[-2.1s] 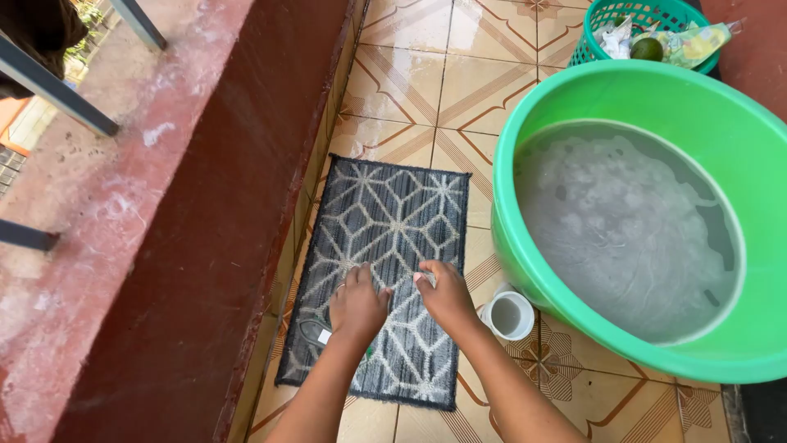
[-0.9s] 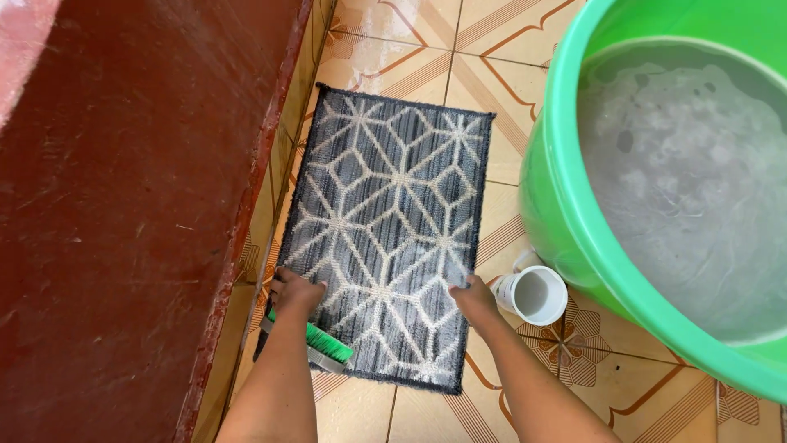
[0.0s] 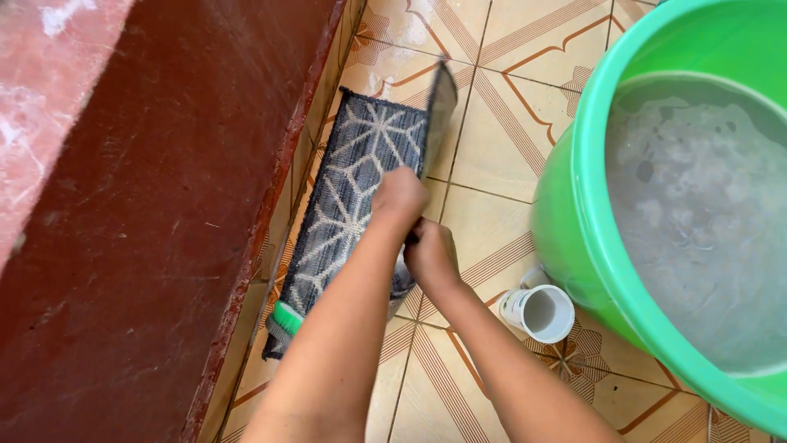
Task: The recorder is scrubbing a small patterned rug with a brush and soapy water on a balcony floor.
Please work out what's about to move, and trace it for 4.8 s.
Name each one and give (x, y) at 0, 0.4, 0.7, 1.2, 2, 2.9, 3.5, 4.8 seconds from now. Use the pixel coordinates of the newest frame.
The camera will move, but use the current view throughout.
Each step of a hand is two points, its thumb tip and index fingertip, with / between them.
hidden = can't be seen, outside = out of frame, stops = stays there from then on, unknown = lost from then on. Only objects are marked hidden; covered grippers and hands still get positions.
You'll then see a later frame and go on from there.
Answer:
grey patterned rug: (366, 209) (369, 215) (455, 202) (449, 181) (450, 162) (453, 171) (449, 160) (432, 189)
left hand: (425, 192)/(411, 190) (391, 149)/(385, 159) (401, 162)/(324, 131) (330, 107)/(336, 106) (517, 215)/(482, 177) (375, 116)/(388, 109) (369, 134)/(381, 129) (368, 185)/(380, 186)
right hand: (411, 235)/(406, 236) (415, 227)/(413, 222) (488, 167)/(464, 148) (497, 149)/(494, 131) (503, 102)/(481, 80) (557, 126)/(548, 116) (573, 133)/(544, 120) (539, 148)/(532, 156)

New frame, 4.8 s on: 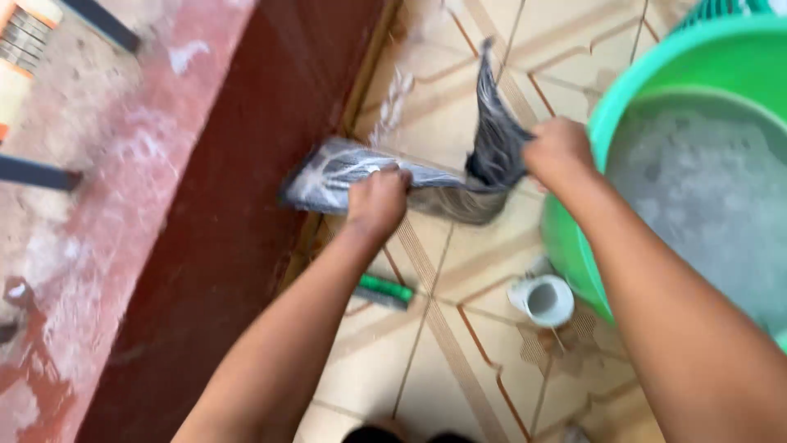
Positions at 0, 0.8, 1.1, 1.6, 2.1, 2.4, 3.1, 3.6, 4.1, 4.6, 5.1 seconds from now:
grey patterned rug: (443, 187) (437, 185) (429, 191) (441, 174) (434, 170) (435, 161) (428, 182) (429, 196) (432, 195) (437, 186) (444, 179)
left hand: (391, 179)/(401, 180) (367, 162)/(380, 150) (367, 176)/(376, 170) (319, 157)/(330, 154) (321, 141)/(335, 130) (322, 98)/(330, 93) (426, 252)/(435, 244) (454, 283)/(445, 283) (409, 254)/(402, 219) (407, 257)/(381, 206) (383, 238)/(362, 220)
right hand: (537, 153)/(531, 159) (540, 143)/(534, 137) (528, 150)/(521, 152) (580, 138)/(568, 127) (581, 139)/(561, 127) (584, 121)/(566, 119) (475, 214)/(494, 190) (460, 266)/(465, 267) (487, 267)/(490, 248) (494, 216)/(517, 198) (479, 206)/(508, 183)

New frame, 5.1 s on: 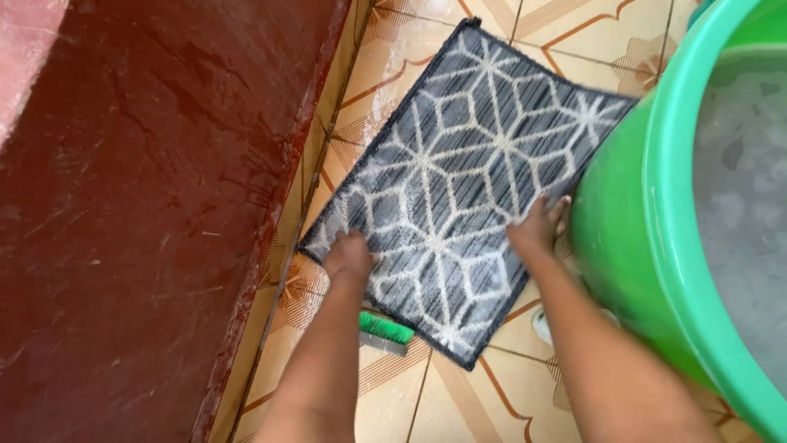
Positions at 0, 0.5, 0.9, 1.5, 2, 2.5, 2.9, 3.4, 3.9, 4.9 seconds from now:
grey patterned rug: (457, 187) (450, 188) (436, 194) (414, 194) stops
grey scrub brush with green bristles: (374, 331) (374, 331) (374, 331) (374, 331) (359, 343) (395, 299) (431, 254) (441, 291) stops
white plastic cup: (566, 329) (566, 329) (566, 329) (566, 329) (566, 329) (566, 329) (566, 329) (585, 330) (571, 331) (455, 248)
left hand: (379, 263)/(351, 239) (355, 226)/(335, 190) (329, 243)/(323, 242) (376, 283)/(343, 230) (361, 298)/(334, 235) (364, 257)/(337, 240) (366, 288)/(333, 240) (408, 292)/(375, 252) (482, 308)/(460, 277) (476, 277)/(438, 236)
right hand: (504, 223)/(543, 193) (459, 275)/(485, 219) (465, 275)/(470, 215) (396, 276)/(401, 261) (351, 365)/(363, 324) (411, 304)/(409, 292) (458, 264)/(473, 244) (536, 322)/(545, 292) (581, 368)/(547, 319) (458, 297)/(482, 219)

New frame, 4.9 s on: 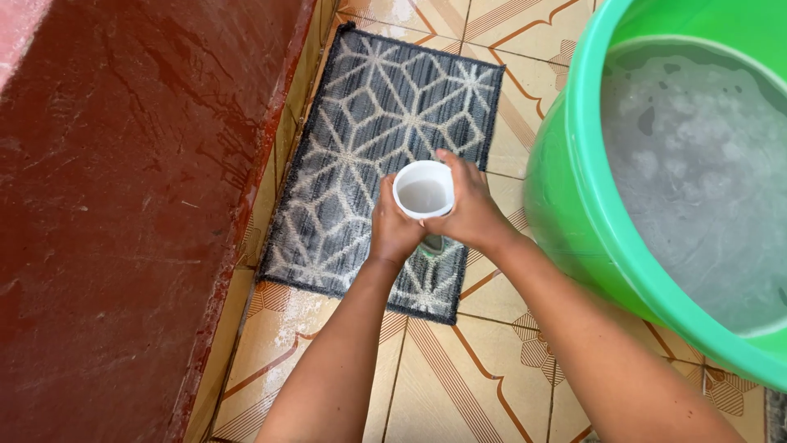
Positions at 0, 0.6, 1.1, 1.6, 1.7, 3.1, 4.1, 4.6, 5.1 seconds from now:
grey scrub brush with green bristles: (430, 236) (430, 236) (430, 236) (423, 188) (447, 175) (387, 179) (356, 201) (413, 204) (401, 216)
white plastic cup: (424, 197) (410, 215) (404, 241) (442, 224) (463, 216) (493, 204) stops
left hand: (440, 209)/(406, 177) (412, 252)/(380, 190) (374, 221)/(382, 218) (419, 211)/(415, 201) (421, 211)/(417, 196) (403, 229)/(375, 184) (365, 217)/(329, 186) (368, 218)/(337, 187) (383, 241)/(371, 199)
right hand: (425, 224)/(441, 154) (403, 222)/(405, 206) (390, 254)/(392, 234) (433, 244)/(445, 239) (449, 234)/(459, 231) (391, 205)/(406, 175) (361, 221)/(343, 193) (421, 222)/(410, 187) (410, 238)/(393, 199)

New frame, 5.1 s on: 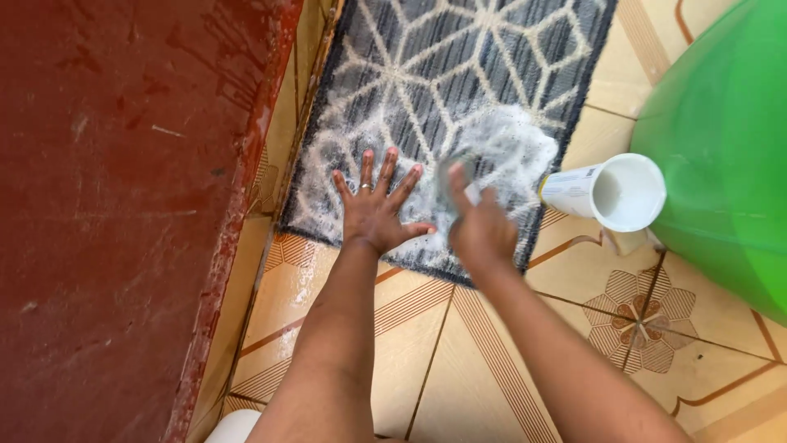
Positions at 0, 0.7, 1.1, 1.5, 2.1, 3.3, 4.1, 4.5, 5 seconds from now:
grey scrub brush with green bristles: (460, 193) (466, 205) (467, 236) (466, 274) (500, 244) (410, 160) (425, 192) (382, 216) (426, 198)
left hand: (435, 228)/(419, 165) (436, 227)/(419, 167) (434, 224)/(419, 170) (431, 217)/(418, 168) (432, 215)/(419, 165) (403, 183)/(384, 145) (385, 211)/(360, 172) (359, 216)/(333, 177) (363, 224)/(335, 186)
right hand: (468, 221)/(451, 167) (466, 234)/(455, 186) (470, 271)/(456, 212) (483, 306)/(453, 256) (498, 267)/(496, 214) (408, 165)/(424, 162) (445, 222)/(415, 174) (420, 229)/(372, 203) (431, 220)/(417, 168)

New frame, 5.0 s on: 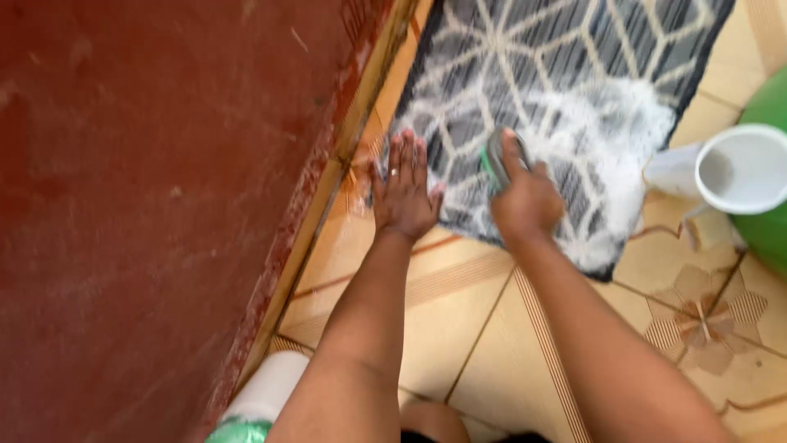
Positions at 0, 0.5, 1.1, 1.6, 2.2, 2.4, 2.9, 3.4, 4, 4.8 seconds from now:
grey scrub brush with green bristles: (510, 166) (479, 223) (592, 205) (593, 226) (580, 249) (594, 234) (573, 267) (614, 219) (606, 242) (603, 212)
white plastic cup: (723, 170) (723, 170) (723, 170) (723, 170) (723, 170) (723, 170) (723, 170) (723, 170) (723, 170) (746, 136)
left hand: (436, 184)/(414, 141) (451, 199)/(426, 149) (511, 238)/(498, 170) (512, 239)/(510, 161) (538, 263)/(550, 187) (544, 259)/(550, 184) (541, 232)/(570, 203) (540, 233)/(574, 199) (547, 244)/(569, 192) (541, 207)/(593, 135)
right hand: (507, 191)/(507, 133) (483, 257)/(468, 198) (578, 231)/(611, 173) (580, 246)/(613, 190) (601, 283)/(594, 221) (590, 263)/(597, 201) (593, 301)/(581, 244) (604, 254)/(610, 200) (616, 269)/(611, 209) (715, 146)/(717, 147)

